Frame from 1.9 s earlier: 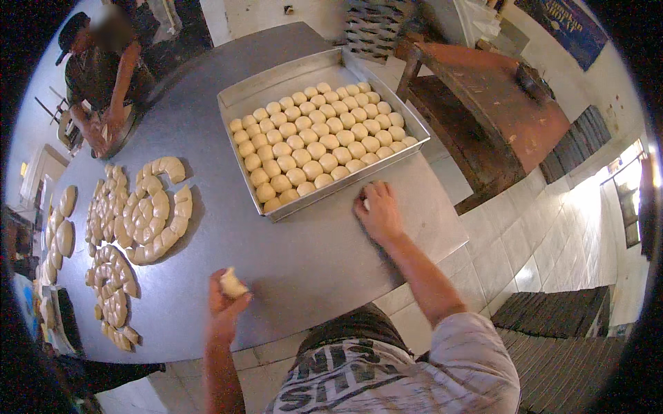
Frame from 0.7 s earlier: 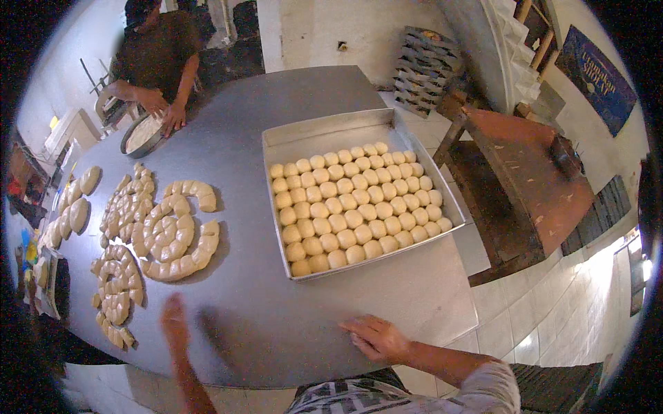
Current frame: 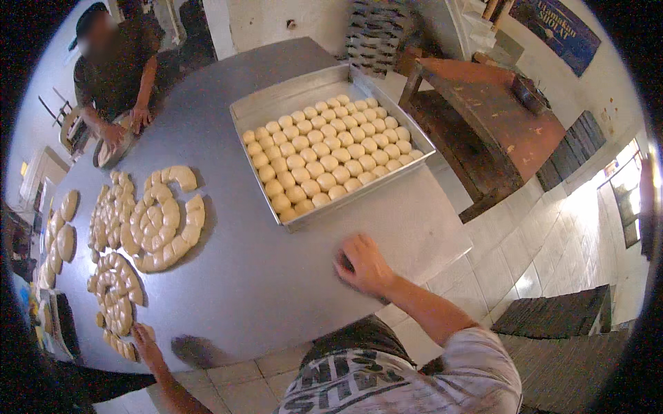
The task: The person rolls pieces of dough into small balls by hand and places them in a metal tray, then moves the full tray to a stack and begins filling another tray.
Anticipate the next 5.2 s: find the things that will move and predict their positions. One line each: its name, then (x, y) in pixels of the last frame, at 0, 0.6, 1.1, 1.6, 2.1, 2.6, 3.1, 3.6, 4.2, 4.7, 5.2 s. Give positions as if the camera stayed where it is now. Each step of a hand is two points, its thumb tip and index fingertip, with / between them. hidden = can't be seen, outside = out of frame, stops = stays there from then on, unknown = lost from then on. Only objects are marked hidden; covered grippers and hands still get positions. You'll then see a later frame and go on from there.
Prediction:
dough piece: hidden (396, 120) (353, 96) stops
dough piece: (135, 350) (228, 275) (288, 253) (351, 252) (375, 255) (398, 114) (365, 94) stops
dough piece: hidden hidden hidden (123, 337) (148, 341) (241, 304) hidden hidden (344, 229) (370, 231) (240, 127)
dough piece: hidden hidden hidden hidden hidden hidden hidden hidden (125, 339) (187, 315) (243, 292)
dough piece: hidden hidden hidden hidden hidden hidden hidden hidden hidden (193, 331) (230, 308)
left hand: (142, 332)/(140, 330) (236, 277)/(225, 268) (272, 272)/(280, 259) (126, 334)/(126, 344) (144, 334)/(145, 332) (231, 283)/(231, 290) (262, 262)/(284, 249) (122, 335)/(119, 343) (126, 336)/(125, 335) (180, 322)/(180, 313) (246, 298)/(232, 283)
right hand: (345, 252)/(350, 242) (406, 122)/(402, 110) (311, 210)/(293, 197) (337, 263)/(337, 244) (365, 257)/(369, 251) (403, 108)/(404, 100) (308, 238)/(286, 218) (300, 296)/(293, 281) (339, 236)/(344, 231) (366, 225)/(359, 209) (239, 126)/(239, 119)

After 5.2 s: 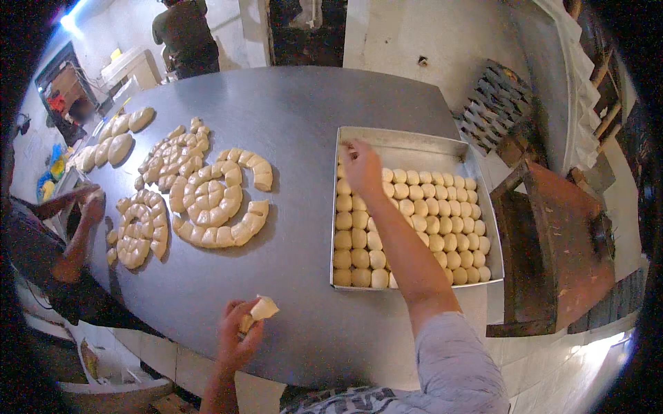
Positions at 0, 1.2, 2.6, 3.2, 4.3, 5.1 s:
dough piece: (264, 307) (410, 313) (366, 162) stops
dough piece: (247, 323) (250, 301) hidden hidden (379, 161) (379, 161)
dough piece: hidden hidden (171, 237) (205, 294) (367, 342) (401, 330)
left hand: (266, 323)/(261, 304) (254, 309)/(250, 305) (171, 241)/(157, 228) (219, 294)/(212, 295) (221, 274)/(224, 269) (172, 225)/(164, 214)
right hand: (345, 158)/(348, 150) (396, 322)/(404, 313) (347, 329)/(352, 315) (390, 328)/(401, 322) (347, 348)/(345, 331) (391, 323)/(401, 321)

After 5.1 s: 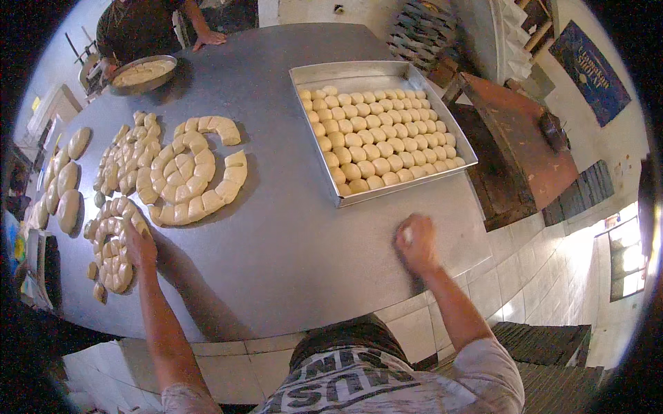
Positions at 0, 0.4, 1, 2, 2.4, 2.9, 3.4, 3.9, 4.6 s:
dough piece: (407, 235) (427, 211) (345, 90) stops
dough piece: (138, 225) (212, 291) (296, 238) (405, 248) (419, 212) (438, 58) (358, 89) stops
dough piece: hidden hidden hidden (152, 280) (233, 261) (291, 244) hidden hidden (413, 230)
dough piece: hidden hidden hidden hidden hidden hidden hidden (121, 249) (213, 259)
left hand: (144, 230)/(132, 222) (217, 281)/(215, 285) (295, 248)/(292, 242) (164, 283)/(160, 283) (253, 257)/(242, 255) (308, 242)/(293, 239) (310, 247)/(318, 246) (137, 250)/(120, 246) (233, 253)/(223, 255)
right hand: (397, 230)/(405, 224) (432, 209)/(429, 191) (314, 190)/(299, 171) (393, 237)/(400, 231) (406, 218)/(411, 208) (443, 59)/(445, 51) (350, 246)/(336, 233) (379, 261)/(381, 246) (402, 224)/(408, 216)

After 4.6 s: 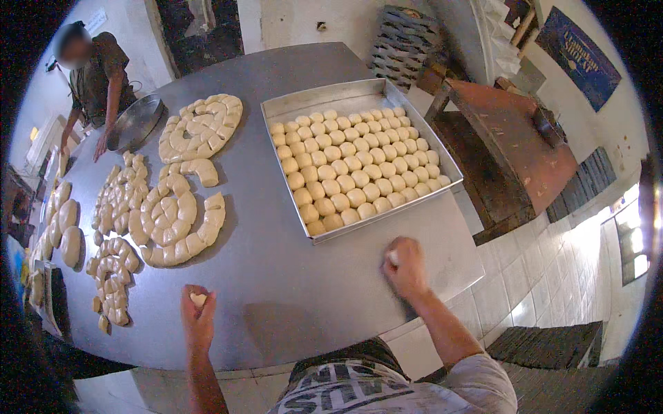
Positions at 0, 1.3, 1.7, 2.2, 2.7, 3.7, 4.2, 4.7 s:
dough piece: (394, 257) (340, 112) stops
dough piece: (198, 299) (381, 280) (390, 249) (401, 204) (411, 157) (369, 122) (353, 110) (353, 110)
dough piece: hidden hidden hidden (193, 304) (234, 296) (335, 280) (385, 267) hidden
dough piece: hidden hidden hidden hidden hidden (124, 274) (148, 288) (240, 263)
left hand: (215, 293)/(207, 295) (146, 292)/(138, 290) (133, 274)/(121, 263) (192, 294)/(194, 297) (250, 287)/(239, 292) (143, 270)/(127, 265) (143, 280)/(144, 276) (245, 269)/(233, 263)
right hand: (381, 252)/(386, 244) (367, 267)/(362, 249) (376, 246)/(384, 238) (369, 255)/(378, 243) (419, 152)/(418, 141) (343, 282)/(343, 268) (371, 260)/(378, 253) (386, 270)/(385, 256)

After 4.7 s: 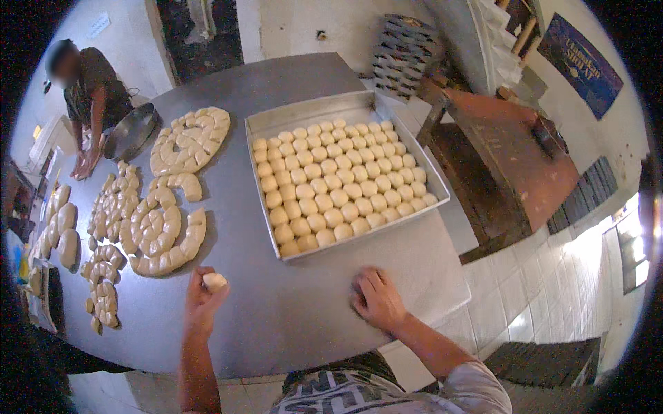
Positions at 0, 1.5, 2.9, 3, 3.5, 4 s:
dough piece: (213, 280) (370, 286) (361, 119) (362, 119) stops
dough piece: hidden (115, 313) (240, 308) (246, 308) (347, 326) hidden
dough piece: hidden hidden (227, 306) (232, 308) (212, 336) (197, 349)
left hand: (218, 286)/(207, 279) (106, 306)/(106, 321) (243, 310)/(224, 295) (249, 311)/(232, 297) (200, 334)/(198, 326) (193, 355)/(189, 339)
right hand: (364, 292)/(363, 278) (345, 288)/(348, 277) (371, 108)/(373, 102) (347, 128)/(343, 120) (348, 316)/(342, 302) (341, 274)/(351, 266)

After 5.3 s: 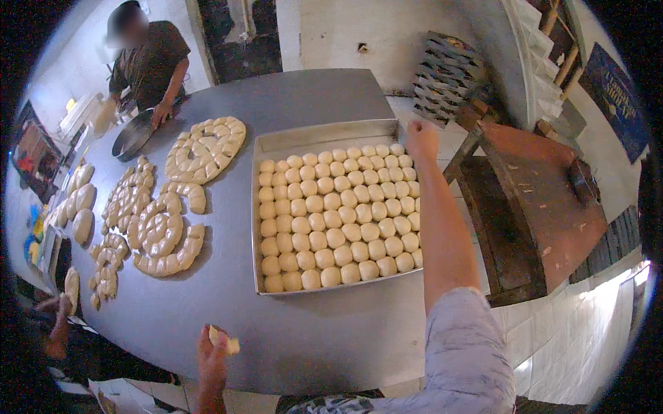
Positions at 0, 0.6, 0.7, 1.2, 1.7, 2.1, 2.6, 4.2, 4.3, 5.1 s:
dough piece: (406, 137) hidden hidden hidden (381, 151) stops
dough piece: (224, 341) (260, 345) (253, 326) (296, 355) (294, 298) (295, 224) (253, 146) (249, 162) stops
dough piece: (84, 292) (84, 292) (84, 292) (96, 286) (120, 290) (203, 302) stops
dough piece: hidden (88, 310) (88, 310) (112, 313) (146, 315) (184, 315) (161, 362) (188, 321) (196, 320) (183, 320)
left hand: (218, 332)/(219, 334) (133, 317)/(133, 315) (115, 312)/(111, 311) (105, 281)/(96, 287) (118, 296)/(119, 291) (199, 314)/(191, 299) (170, 354)/(170, 351) (201, 325)/(198, 321) (204, 320)/(199, 317) (197, 332)/(192, 319)
right hand: (403, 122)/(406, 121) (252, 338)/(242, 322) (244, 330)/(238, 314) (291, 344)/(294, 338) (316, 327)/(319, 318) (301, 226)/(304, 207) (252, 140)/(258, 133) (339, 332)/(345, 321) (341, 336)/(347, 323) (213, 194)/(213, 183)

